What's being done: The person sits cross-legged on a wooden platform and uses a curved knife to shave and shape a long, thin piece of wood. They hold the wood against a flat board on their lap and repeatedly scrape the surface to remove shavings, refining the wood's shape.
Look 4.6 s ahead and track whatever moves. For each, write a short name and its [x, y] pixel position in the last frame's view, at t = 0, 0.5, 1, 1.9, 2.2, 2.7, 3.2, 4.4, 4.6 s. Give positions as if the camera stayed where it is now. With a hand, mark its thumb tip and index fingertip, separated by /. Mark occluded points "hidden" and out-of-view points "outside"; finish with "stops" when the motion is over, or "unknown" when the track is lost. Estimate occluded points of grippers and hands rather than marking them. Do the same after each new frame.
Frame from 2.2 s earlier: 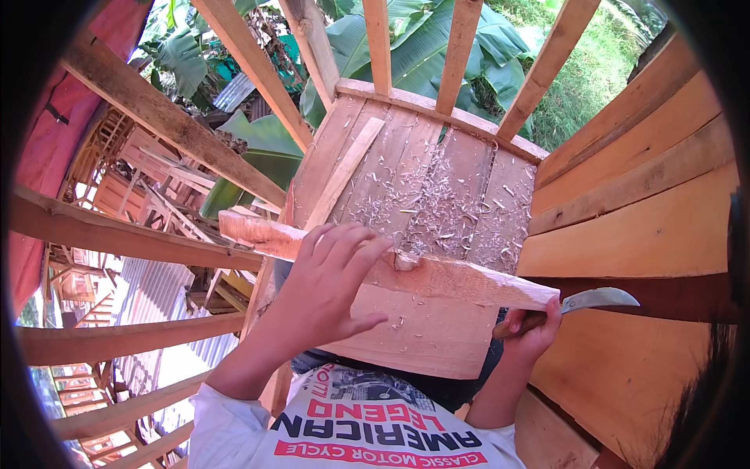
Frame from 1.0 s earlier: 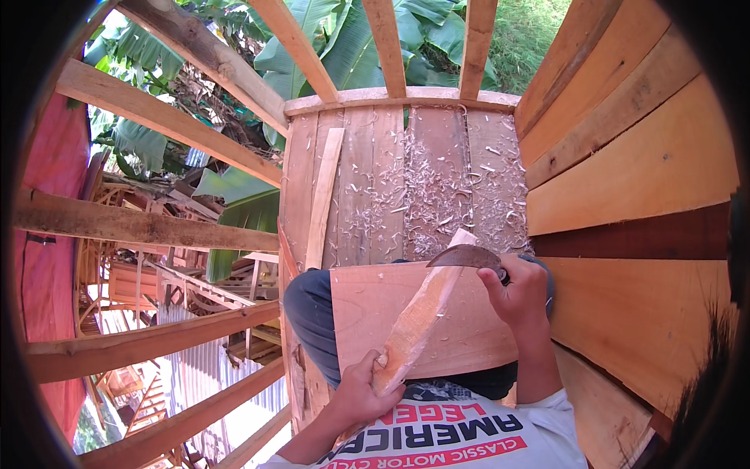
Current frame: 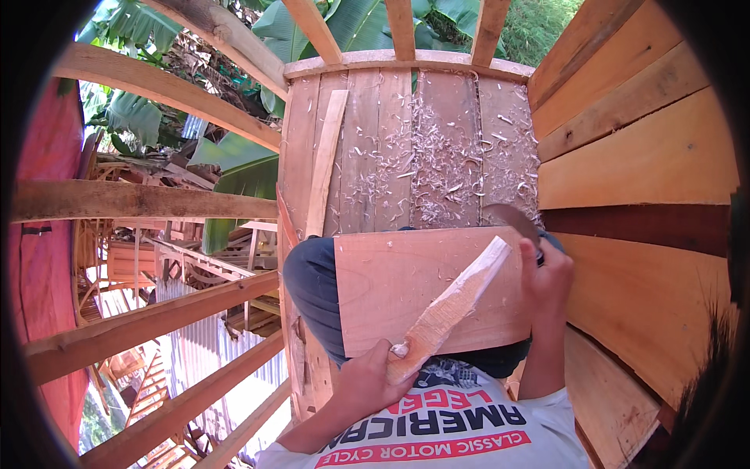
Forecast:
long carved piece of wood: [424, 332] [406, 306] [412, 306] [404, 301] [420, 323] [408, 285] [414, 326] [403, 341] [402, 348]
curved knife: [523, 226] [452, 291] [463, 289] [456, 287] [524, 224] [441, 295] [567, 217] [472, 265] [525, 242]
left hand: [409, 372]/[386, 349] [407, 355]/[381, 334] [414, 354]/[385, 333] [410, 348]/[378, 330] [412, 371]/[385, 347] [411, 348]/[383, 324] [408, 372]/[383, 350] [396, 396]/[394, 383] [386, 404]/[387, 389]
right hand: [515, 242]/[529, 258] [454, 296]/[481, 296] [462, 299]/[492, 300] [454, 298]/[482, 294] [515, 238]/[525, 255] [439, 308]/[472, 305] [561, 229]/[565, 251] [477, 271]/[498, 279] [510, 261]/[523, 274]

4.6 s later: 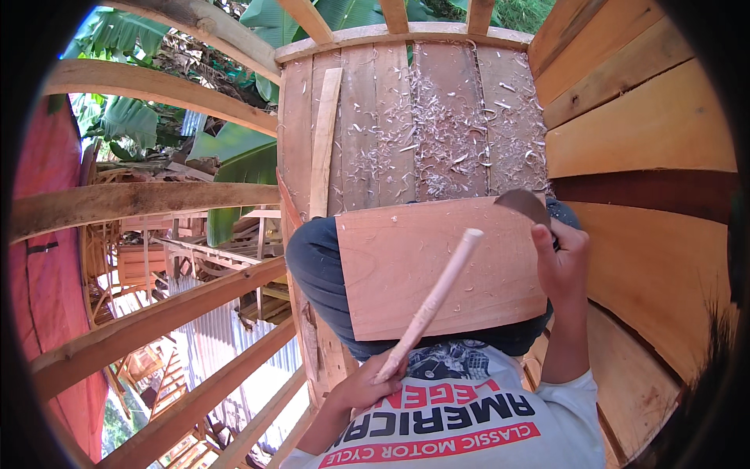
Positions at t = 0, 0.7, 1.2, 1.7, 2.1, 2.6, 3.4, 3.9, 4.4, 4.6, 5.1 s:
long carved piece of wood: [414, 329] [398, 333] [401, 337] [405, 333] [405, 337] stops
curved knife: [534, 211] [436, 289] [447, 284] [460, 256] [445, 283] [447, 288] [477, 264] [489, 247] [461, 276] [465, 273] [477, 272]
left hand: [400, 389]/[400, 373] [387, 375]/[392, 378] [388, 375]/[399, 370] [389, 371]/[401, 368] [384, 372]/[401, 366] [384, 369]/[400, 371] [382, 376]/[398, 369] [385, 371]/[399, 367] [390, 374]/[404, 370] [394, 372]/[402, 372] [397, 380]/[400, 379]
right hand: [520, 232]/[535, 245] [441, 301]/[471, 300] [455, 296]/[486, 297] [468, 263]/[501, 271] [451, 292]/[485, 295] [454, 296]/[487, 297] [483, 277]/[518, 284] [490, 263]/[520, 275] [464, 287]/[498, 285] [468, 282]/[501, 279] [479, 285]/[512, 284]

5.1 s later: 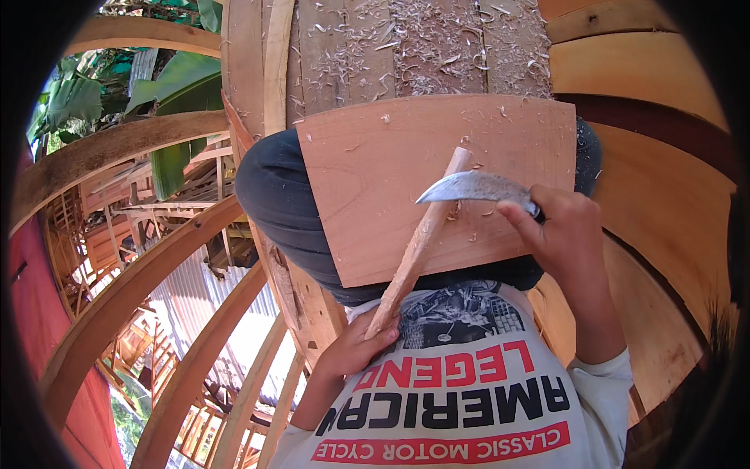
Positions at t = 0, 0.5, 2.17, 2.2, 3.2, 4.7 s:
long carved piece of wood: [404, 278] [411, 278] [390, 281] [387, 282] [388, 286] [389, 278]
curved knife: [495, 189] [546, 136] [574, 115] [556, 133] [548, 113] [476, 213]
left hand: [398, 330]/[399, 325] [403, 334]/[397, 317] [388, 338]/[364, 323] [385, 340]/[362, 326] [385, 333]/[352, 320] [398, 327]/[355, 309]
right hand: [501, 205]/[535, 206] [538, 159]/[566, 182] [554, 146]/[572, 180] [554, 153]/[573, 186] [541, 141]/[556, 159] [491, 216]/[526, 218]

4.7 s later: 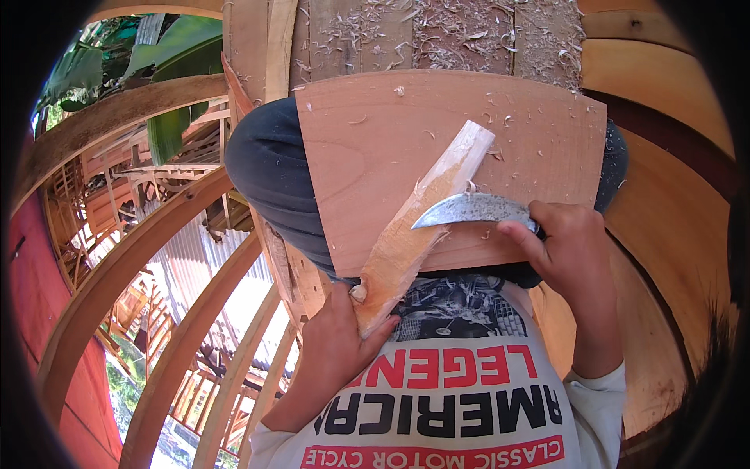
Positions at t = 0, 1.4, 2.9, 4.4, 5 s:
long carved piece of wood: [390, 265] [396, 268] [594, 119] [563, 164] [560, 154]
curved knife: [492, 209] [506, 182] [609, 139] [661, 146] [582, 178]
left hand: [394, 318]/[352, 295] [398, 326]/[366, 300] [580, 221]/[516, 136] [548, 239]/[524, 237] [542, 235]/[543, 203]
right hand: [508, 216]/[544, 221] [508, 201]/[549, 203] [589, 132]/[586, 145] [633, 155]/[617, 177] [583, 207]/[605, 189]

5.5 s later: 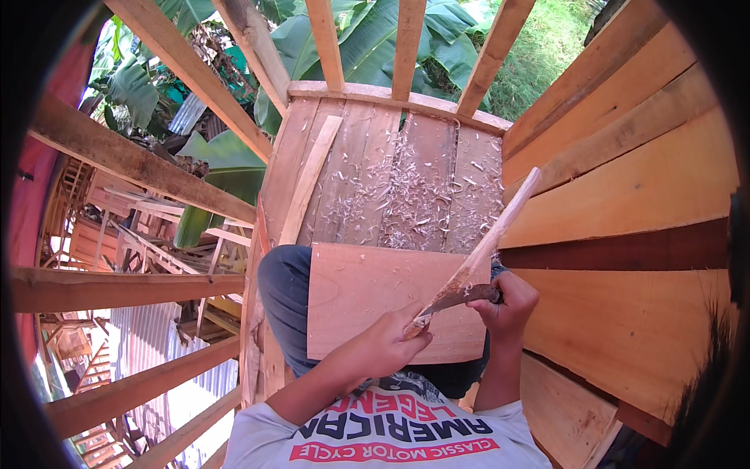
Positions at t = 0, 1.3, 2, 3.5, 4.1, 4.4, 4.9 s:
long carved piece of wood: [439, 303] [434, 289] [401, 274] [396, 241] [401, 249] [409, 261] [407, 267]
curved knife: [471, 294] [457, 280] [471, 271] [491, 253] [490, 255] [491, 255] [498, 251]
left hand: [430, 335]/[430, 321] [438, 320]/[428, 316] [407, 310]/[388, 299] [407, 289]/[375, 247] [414, 292]/[384, 254] [412, 297]/[406, 267] [406, 293]/[410, 265]
right hand: [459, 302]/[499, 295] [450, 285]/[476, 290] [457, 281]/[454, 287] [494, 268]/[487, 265] [491, 268]/[485, 265] [491, 269]/[486, 266] [487, 272]/[484, 267]

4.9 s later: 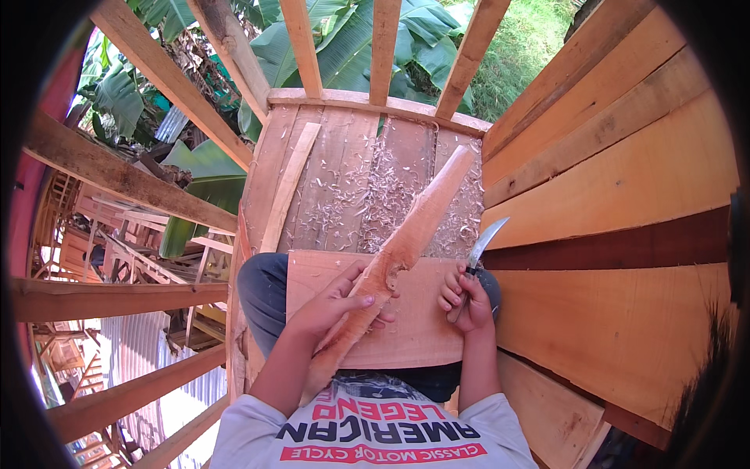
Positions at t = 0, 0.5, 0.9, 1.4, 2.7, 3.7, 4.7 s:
long carved piece of wood: [381, 273] [397, 294] [398, 286] [417, 314] [365, 274] [336, 352] [335, 364]
curved knife: [476, 254] [480, 260] [454, 298] [444, 318] [460, 288] [374, 320] [417, 291]
left hand: [379, 299]/[385, 271] [383, 324]/[406, 312] [396, 342]/[398, 313] [408, 368]/[404, 332] [365, 343]/[350, 306] [309, 389]/[323, 400] [300, 386]/[322, 400]
right hand: [465, 276]/[463, 271] [461, 288]/[462, 278] [447, 314]/[443, 323] [458, 306]/[480, 306] [474, 306]/[432, 317] [378, 330]/[405, 334] [418, 301]/[448, 309]

